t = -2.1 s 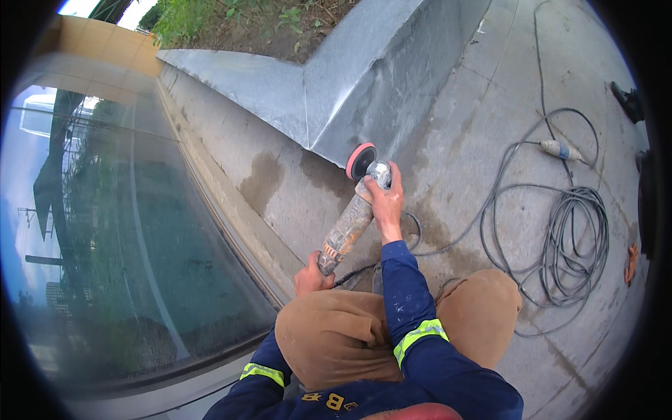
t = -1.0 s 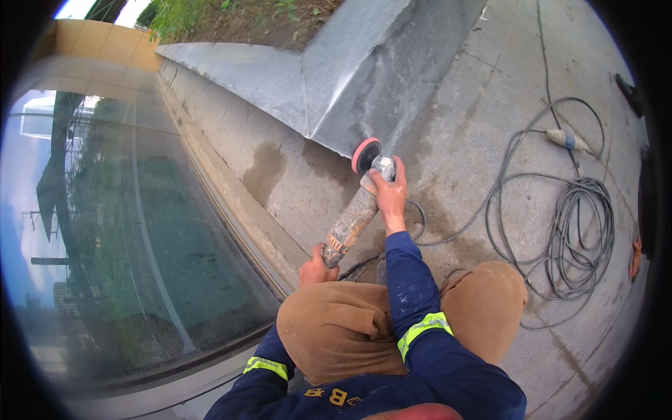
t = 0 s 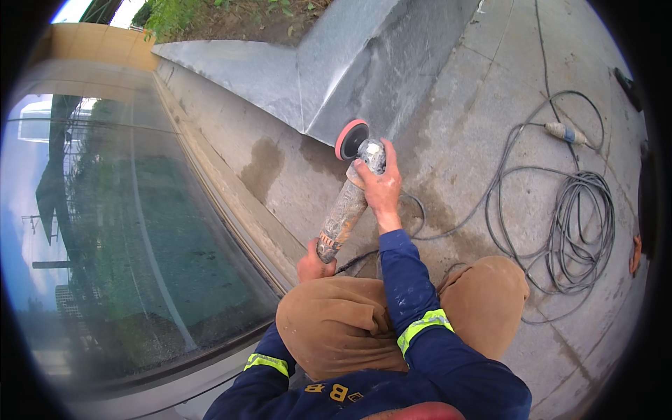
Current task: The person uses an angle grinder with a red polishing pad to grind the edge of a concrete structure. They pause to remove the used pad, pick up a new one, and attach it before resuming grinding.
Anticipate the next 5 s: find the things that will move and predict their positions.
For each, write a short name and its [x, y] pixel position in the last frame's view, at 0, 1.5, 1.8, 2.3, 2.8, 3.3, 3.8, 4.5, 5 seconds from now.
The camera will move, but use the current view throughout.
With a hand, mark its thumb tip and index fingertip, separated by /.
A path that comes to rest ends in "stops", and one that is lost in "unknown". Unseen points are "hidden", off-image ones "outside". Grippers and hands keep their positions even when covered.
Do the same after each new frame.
right hand: [357, 162]/[381, 140] [350, 166]/[375, 142] [364, 158]/[388, 139] [362, 149]/[388, 129] [361, 148]/[387, 126] [365, 148]/[389, 129] [368, 148]/[393, 131] [363, 146]/[388, 127] [364, 147]/[388, 129]

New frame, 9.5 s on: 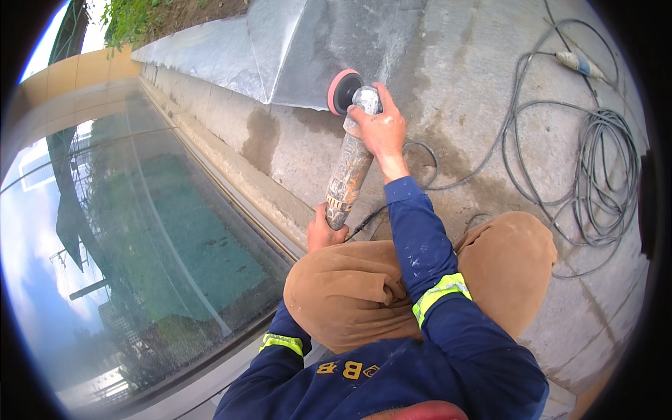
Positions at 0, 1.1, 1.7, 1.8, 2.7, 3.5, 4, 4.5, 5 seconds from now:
angle grinder with red polishing pad: [352, 162] [350, 151] [353, 150] [354, 156] [375, 151] [341, 164] [337, 160] [342, 157] [348, 153]
left hand: [342, 223]/[326, 201] [340, 217]/[320, 194] [340, 219]/[323, 194] [343, 223]/[325, 198] [350, 219]/[335, 194] [333, 230]/[316, 211] [331, 228]/[314, 210] [333, 227]/[314, 206] [337, 225]/[320, 204]
right hand: [352, 107]/[374, 84] [352, 96]/[374, 72] [356, 95]/[376, 74] [354, 99]/[374, 76] [389, 97]/[400, 79] [342, 107]/[364, 94] [335, 105]/[358, 92] [341, 102]/[363, 90] [349, 96]/[367, 88]

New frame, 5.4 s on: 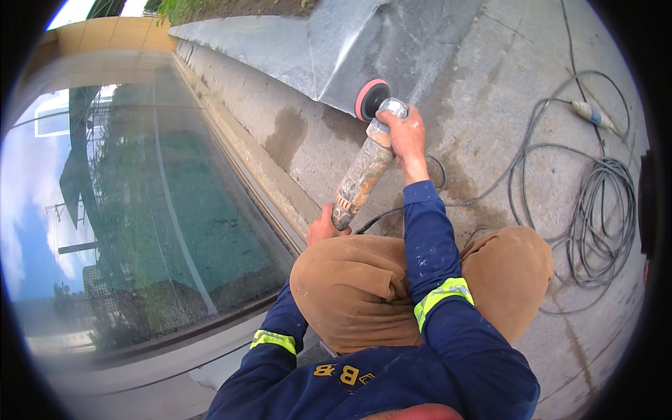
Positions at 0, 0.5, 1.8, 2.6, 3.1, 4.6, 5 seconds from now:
angle grinder with red polishing pad: [369, 164] [366, 167] [403, 155] [538, 141] [531, 166] [529, 164] [527, 157]
left hand: [345, 228]/[333, 205] [345, 228]/[332, 206] [363, 216]/[353, 188] [435, 217]/[425, 176] [452, 240]/[446, 202] [452, 244]/[445, 193] [457, 244]/[449, 191]
right hand: [379, 111]/[396, 108] [379, 115]/[396, 110] [445, 98]/[444, 90] [610, 105]/[567, 68] [575, 124]/[548, 106] [565, 126]/[545, 108] [558, 125]/[540, 104]

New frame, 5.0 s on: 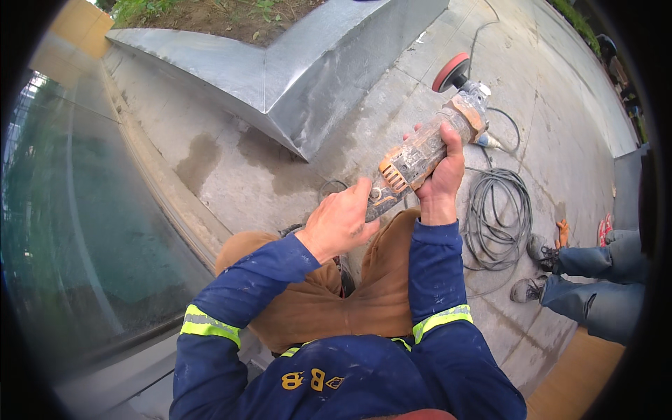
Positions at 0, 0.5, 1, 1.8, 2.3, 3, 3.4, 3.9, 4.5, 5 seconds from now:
angle grinder with red polishing pad: [425, 150] [422, 148] [419, 151] [414, 153] [409, 158] [412, 163] [407, 165] [405, 162] [396, 156] [390, 160]
left hand: [379, 221]/[368, 180] [392, 226]/[374, 187] [391, 210]/[376, 193] [384, 203]/[377, 196] [355, 158]/[362, 171] [423, 75]/[391, 31] [430, 91]/[395, 42] [422, 91]/[390, 45] [389, 23]/[375, 17] [350, 16]/[347, 10]
right hand: [446, 127]/[434, 120] [447, 128]/[418, 121] [443, 126]/[417, 119] [435, 128]/[414, 120] [439, 128]/[407, 118] [443, 127]/[399, 115] [435, 124]/[397, 117] [433, 123]/[394, 115] [421, 125]/[378, 112] [415, 126]/[373, 116]

